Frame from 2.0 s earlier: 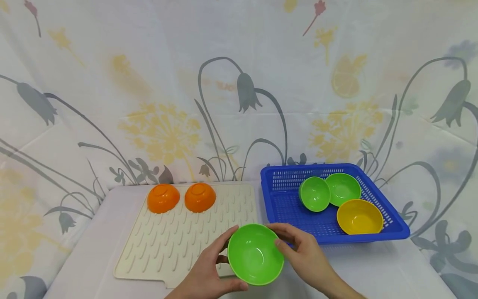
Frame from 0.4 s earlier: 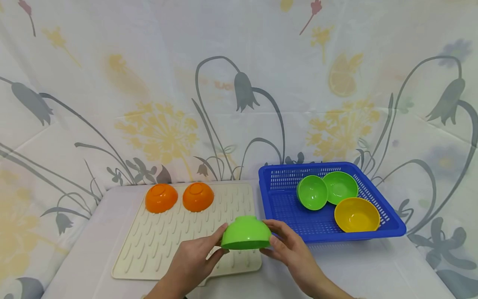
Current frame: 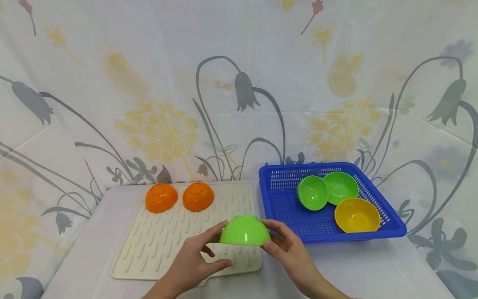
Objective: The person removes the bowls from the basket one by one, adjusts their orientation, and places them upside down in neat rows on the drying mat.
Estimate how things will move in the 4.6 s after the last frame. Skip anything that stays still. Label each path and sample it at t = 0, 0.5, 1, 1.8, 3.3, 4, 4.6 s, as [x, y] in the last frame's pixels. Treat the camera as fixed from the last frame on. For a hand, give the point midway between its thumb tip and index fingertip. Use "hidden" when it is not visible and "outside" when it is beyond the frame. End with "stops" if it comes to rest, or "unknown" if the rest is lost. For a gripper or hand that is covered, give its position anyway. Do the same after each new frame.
green plastic bowl: [245, 231] [241, 234] [234, 232] [221, 204] [232, 194] stops
left hand: [233, 240] [231, 235] [229, 231] [219, 205] [227, 194] [231, 193] [231, 198]
right hand: [265, 230] [257, 235] [249, 233] [239, 205] [245, 193] [241, 189] [241, 184]

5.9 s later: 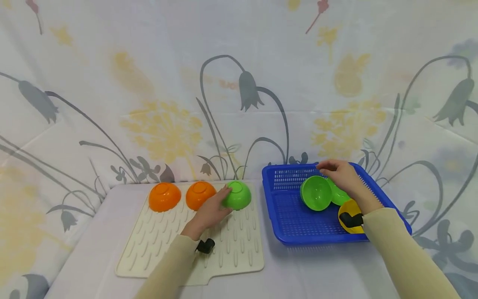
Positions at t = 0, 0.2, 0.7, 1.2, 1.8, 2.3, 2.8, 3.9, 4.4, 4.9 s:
green plastic bowl: [316, 193] [316, 193] [315, 193] [314, 194] [312, 192] [310, 181] [298, 185] [265, 221] [255, 226] [251, 232]
right hand: [320, 168] [318, 173] [316, 177] [318, 178] [319, 177] [320, 169] [310, 173] [280, 204] [276, 210] [273, 221]

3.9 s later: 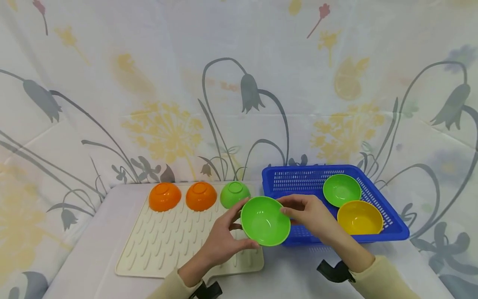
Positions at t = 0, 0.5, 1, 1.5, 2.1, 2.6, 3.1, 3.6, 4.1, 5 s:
green plastic bowl: [265, 221] [255, 226] [251, 231] [252, 239] [254, 230] [252, 227] [251, 227] [247, 228] [240, 231] [210, 234]
left hand: [257, 217] [246, 222] [242, 231] [242, 239] [239, 231] [238, 227] [235, 222] [235, 223] [231, 226] [203, 233]
right hand: [280, 205] [276, 211] [273, 221] [273, 224] [276, 225] [272, 226] [271, 231] [268, 234] [258, 228] [224, 230]

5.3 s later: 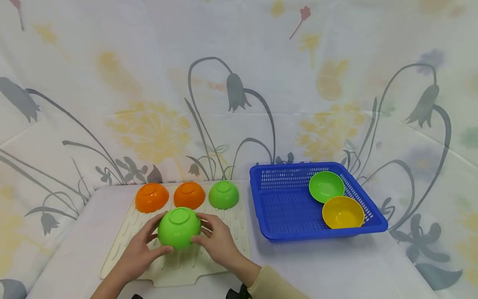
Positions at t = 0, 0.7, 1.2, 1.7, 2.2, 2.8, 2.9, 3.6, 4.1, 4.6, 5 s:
green plastic bowl: [179, 228] [152, 228] [142, 228] [143, 228] [143, 228] [142, 228] [142, 229] stops
left hand: [174, 228] [147, 230] [136, 231] stops
right hand: [195, 224] [166, 223] [158, 226] [159, 228] [165, 223] [206, 201] [222, 195] [325, 169] [340, 189] [340, 197] [344, 196]

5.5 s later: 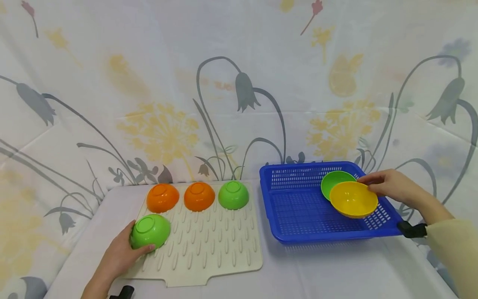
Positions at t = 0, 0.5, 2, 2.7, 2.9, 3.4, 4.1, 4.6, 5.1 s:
yellow plastic bowl: [353, 199] [341, 199] [258, 233] [252, 236] [250, 237] [250, 242] [252, 236] [249, 225] [246, 227]
left hand: [148, 232] [147, 220] [251, 230] [244, 234] [242, 236] [242, 242] [238, 235] [236, 226] [234, 219]
right hand: [361, 185] [350, 186] [275, 218] [271, 218] [270, 220] [268, 221] [269, 221] [269, 221] [263, 233]

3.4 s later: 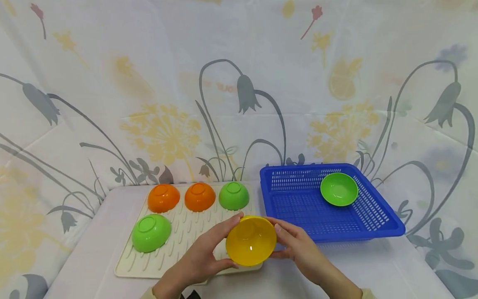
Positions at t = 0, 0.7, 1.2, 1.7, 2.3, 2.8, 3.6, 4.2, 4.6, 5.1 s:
yellow plastic bowl: [251, 240] [252, 235] [250, 224] [247, 226] [245, 229] [240, 236] [215, 231] [199, 228] [194, 228] [193, 229]
left hand: [242, 241] [238, 234] [237, 225] [234, 218] [233, 226] [230, 234] [210, 230] [194, 229] [189, 230] [190, 230]
right hand: [269, 221] [269, 220] [269, 221] [263, 232] [261, 228] [254, 232] [230, 226] [210, 223] [207, 225] [209, 228]

